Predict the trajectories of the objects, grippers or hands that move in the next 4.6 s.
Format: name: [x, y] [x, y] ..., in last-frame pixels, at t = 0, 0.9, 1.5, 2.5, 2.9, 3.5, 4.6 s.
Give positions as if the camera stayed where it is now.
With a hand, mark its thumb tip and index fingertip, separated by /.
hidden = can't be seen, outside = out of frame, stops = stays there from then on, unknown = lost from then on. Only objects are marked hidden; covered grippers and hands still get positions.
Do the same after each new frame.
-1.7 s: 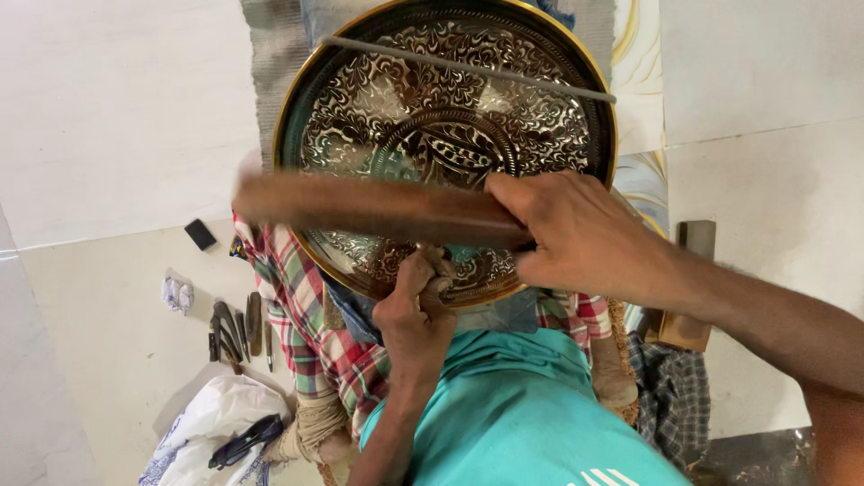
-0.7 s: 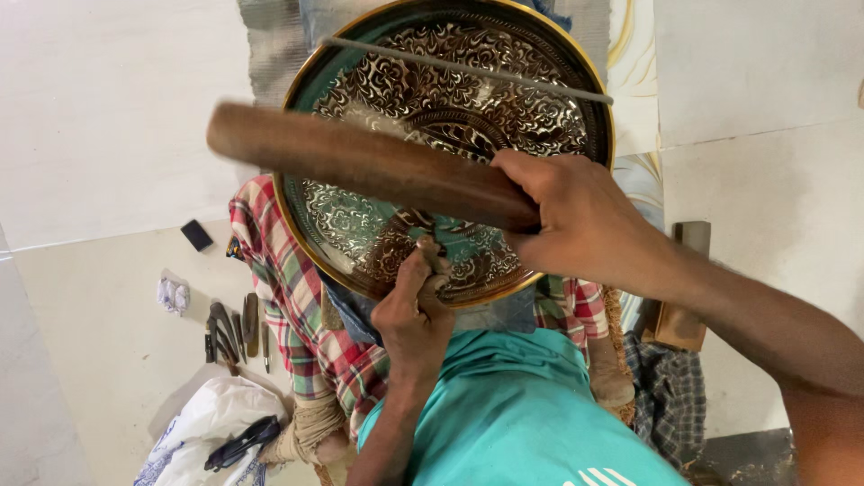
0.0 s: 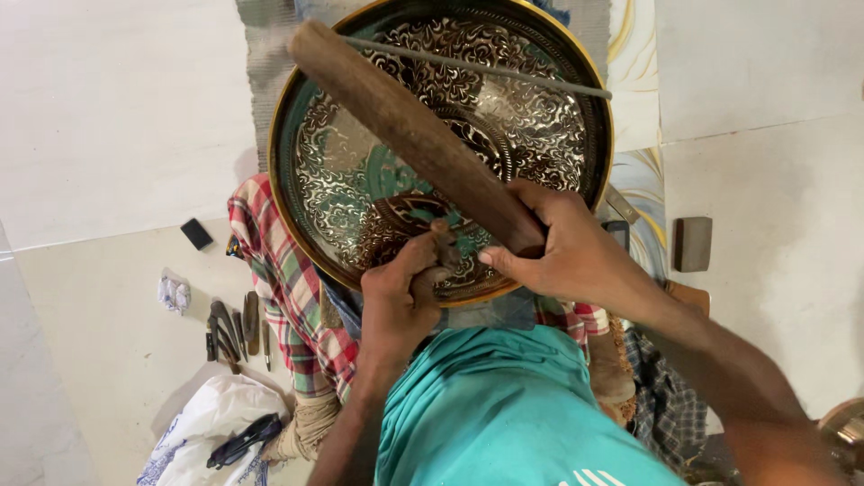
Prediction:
wooden mallet stick: [419, 139] [413, 213] [422, 221] [421, 175] [419, 197] [402, 198] [452, 136]
small metal engraving chisel: [441, 240] [439, 257] [440, 262] [447, 246] [440, 250] [432, 249] [441, 243]
left hand: [432, 269]/[446, 247] [414, 277]/[434, 246] [422, 280]/[442, 256] [419, 284]/[440, 243] [416, 274]/[430, 236] [414, 274]/[427, 234] [411, 268]/[433, 238]
right hand: [480, 254]/[484, 201] [542, 251]/[514, 205] [543, 260]/[524, 217] [528, 254]/[528, 209] [534, 261]/[531, 223] [533, 251]/[519, 210] [525, 243]/[535, 203]

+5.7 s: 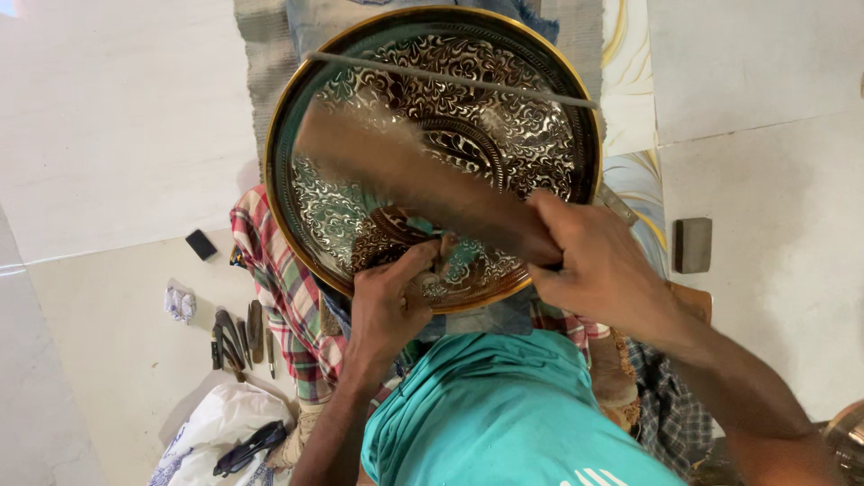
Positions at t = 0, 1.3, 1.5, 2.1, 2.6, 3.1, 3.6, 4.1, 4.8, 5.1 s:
wooden mallet stick: [432, 186] [421, 195] [422, 221] [445, 185] [519, 220] [579, 145] [486, 183] [517, 176] [501, 207] [512, 218]
small metal engraving chisel: [444, 251] [441, 248] [432, 260] [428, 235] [453, 239] [464, 236] [465, 231] [471, 236] [472, 243] [477, 246]
left hand: [414, 297]/[436, 244] [416, 281]/[434, 237] [417, 282]/[433, 239] [419, 255]/[432, 230] [416, 266]/[449, 225] [424, 263]/[459, 218] [426, 266]/[459, 217] [429, 272]/[461, 219] [428, 278]/[467, 226] [428, 279]/[471, 229]
right hand: [533, 264]/[534, 218] [529, 256]/[520, 207] [529, 272]/[511, 222] [517, 273]/[519, 230] [514, 327]/[526, 294] [548, 270]/[568, 231] [557, 270]/[560, 224] [552, 269]/[562, 234] [557, 290]/[565, 259] [556, 291]/[568, 249]

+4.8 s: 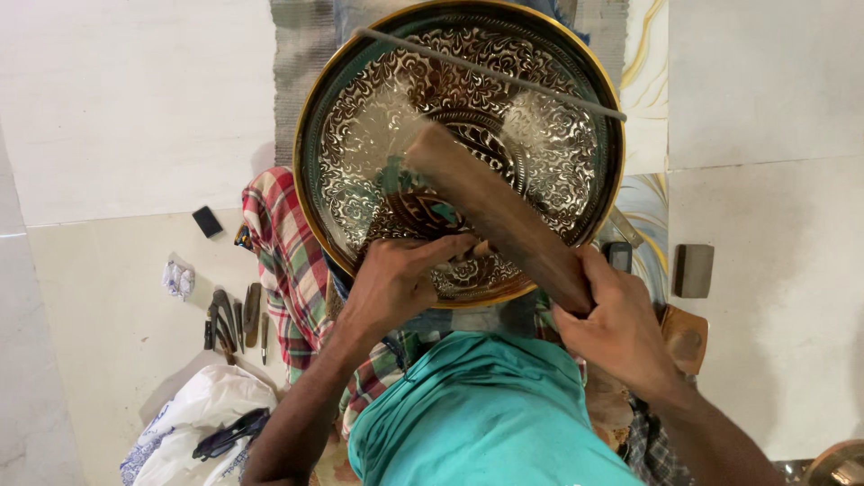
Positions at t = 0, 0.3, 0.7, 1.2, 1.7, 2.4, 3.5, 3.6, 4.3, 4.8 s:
wooden mallet stick: [504, 219] [514, 230] [499, 233] [504, 225] [563, 293] [550, 233] [620, 256] [589, 252] [575, 255] [635, 264]
small metal engraving chisel: [473, 251] [477, 254] [459, 253] [466, 250] [486, 245] [497, 236] [512, 247] stops
left hand: [425, 282]/[469, 234] [425, 282]/[473, 237] [426, 276]/[463, 237] [421, 282]/[459, 235] [436, 272]/[486, 229] [455, 250]/[510, 227] [476, 262]/[527, 237] [468, 256]/[525, 240] [459, 256]/[519, 236] [453, 248]/[517, 228]
right hand: [552, 306]/[562, 276] [551, 307]/[566, 266] [560, 316]/[558, 275] [556, 317]/[562, 285] [522, 350]/[540, 341] [575, 306]/[586, 276] [577, 294]/[587, 286] [572, 307]/[583, 291] [581, 318]/[595, 295] [582, 303]/[589, 300]

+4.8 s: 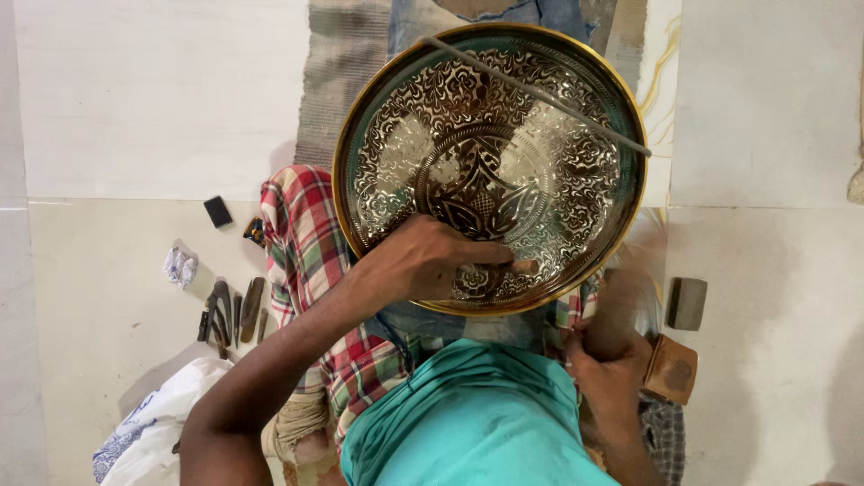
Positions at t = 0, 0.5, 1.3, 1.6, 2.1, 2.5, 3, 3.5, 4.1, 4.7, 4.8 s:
wooden mallet stick: [622, 297] [588, 299] [630, 340] [577, 313] [624, 339] [609, 336] [642, 350] [682, 364] [591, 316] [592, 321] [565, 321]
small metal engraving chisel: [508, 267] [499, 242] [505, 272] [507, 273] [508, 276] [511, 279] [513, 273] [510, 273] [507, 274] [513, 277] [506, 276]
left hand: [448, 264]/[513, 250] [459, 260]/[512, 227] [445, 265]/[516, 262] [446, 268]/[517, 264] [449, 268]/[520, 267] [446, 268]/[516, 267] [449, 266]/[520, 264] [439, 270]/[513, 261] [448, 261]/[520, 264] stops
right hand: [568, 330]/[575, 328] [552, 339]/[564, 327] [575, 333]/[590, 331] [567, 348]/[582, 328] [577, 334]/[585, 335] [567, 338]/[574, 339] [567, 340]/[574, 344] [585, 340]/[597, 339] [549, 348]/[565, 336] [560, 342]/[570, 339] [557, 351]/[566, 337]

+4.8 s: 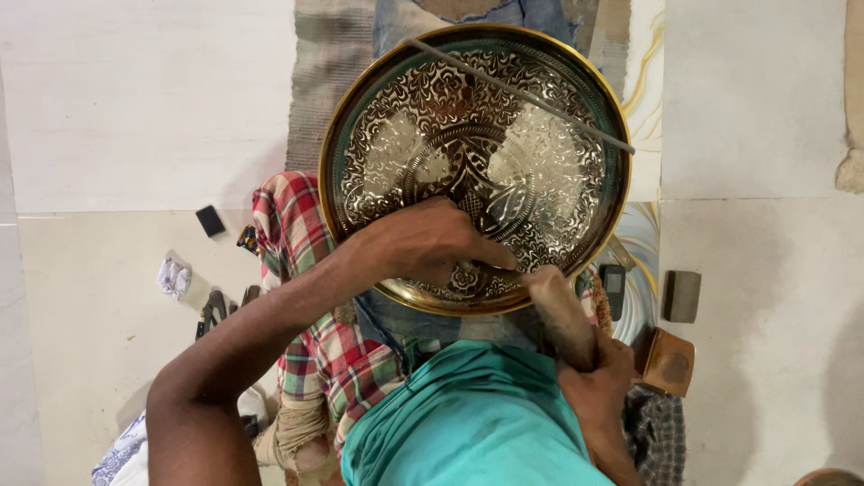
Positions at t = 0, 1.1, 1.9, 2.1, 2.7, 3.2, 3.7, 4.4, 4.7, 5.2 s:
wooden mallet stick: [563, 317] [568, 317] [565, 314] [602, 327] [585, 315] [609, 333] [633, 370] [629, 364] [573, 313] [586, 318]
right hand: [556, 347]/[565, 333] [555, 340]/[593, 315] [551, 349]/[565, 333] [555, 339]/[563, 340] [551, 334]/[570, 321] [572, 323]/[581, 324] [567, 312]/[583, 316] [568, 304]/[584, 298] [559, 313]/[595, 297] [561, 308]/[587, 308]

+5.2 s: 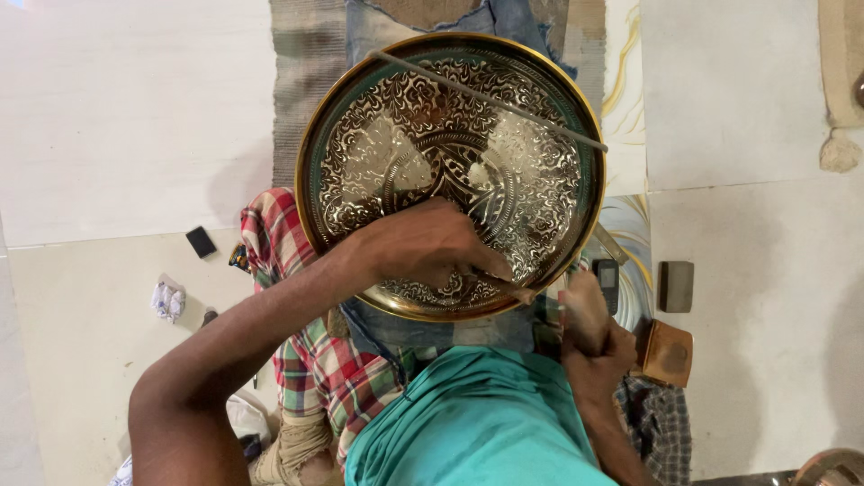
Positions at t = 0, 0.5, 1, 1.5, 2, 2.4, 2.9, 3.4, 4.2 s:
wooden mallet stick: [586, 312] [582, 312] [632, 334] [592, 316] [551, 328] [597, 359] [587, 314] [551, 309] [565, 325]
small metal engraving chisel: [505, 286] [502, 288] [491, 255] [487, 290] [485, 297] [488, 308] [485, 284] [477, 285] [480, 295]
left hand: [451, 257]/[520, 275] [445, 270]/[516, 280] [454, 276]/[496, 241] [453, 293]/[499, 280] [435, 287]/[493, 291] [448, 300]/[491, 302] [435, 289]/[496, 274] [421, 289]/[489, 270] [414, 294]/[488, 283]
right hand: [560, 303]/[586, 302] [558, 310]/[569, 313] [543, 323]/[562, 314] [538, 328]/[552, 317] [547, 343]/[553, 320] [553, 298]/[567, 307] [548, 325]/[565, 318] [555, 342]/[572, 319] [549, 339]/[567, 305]

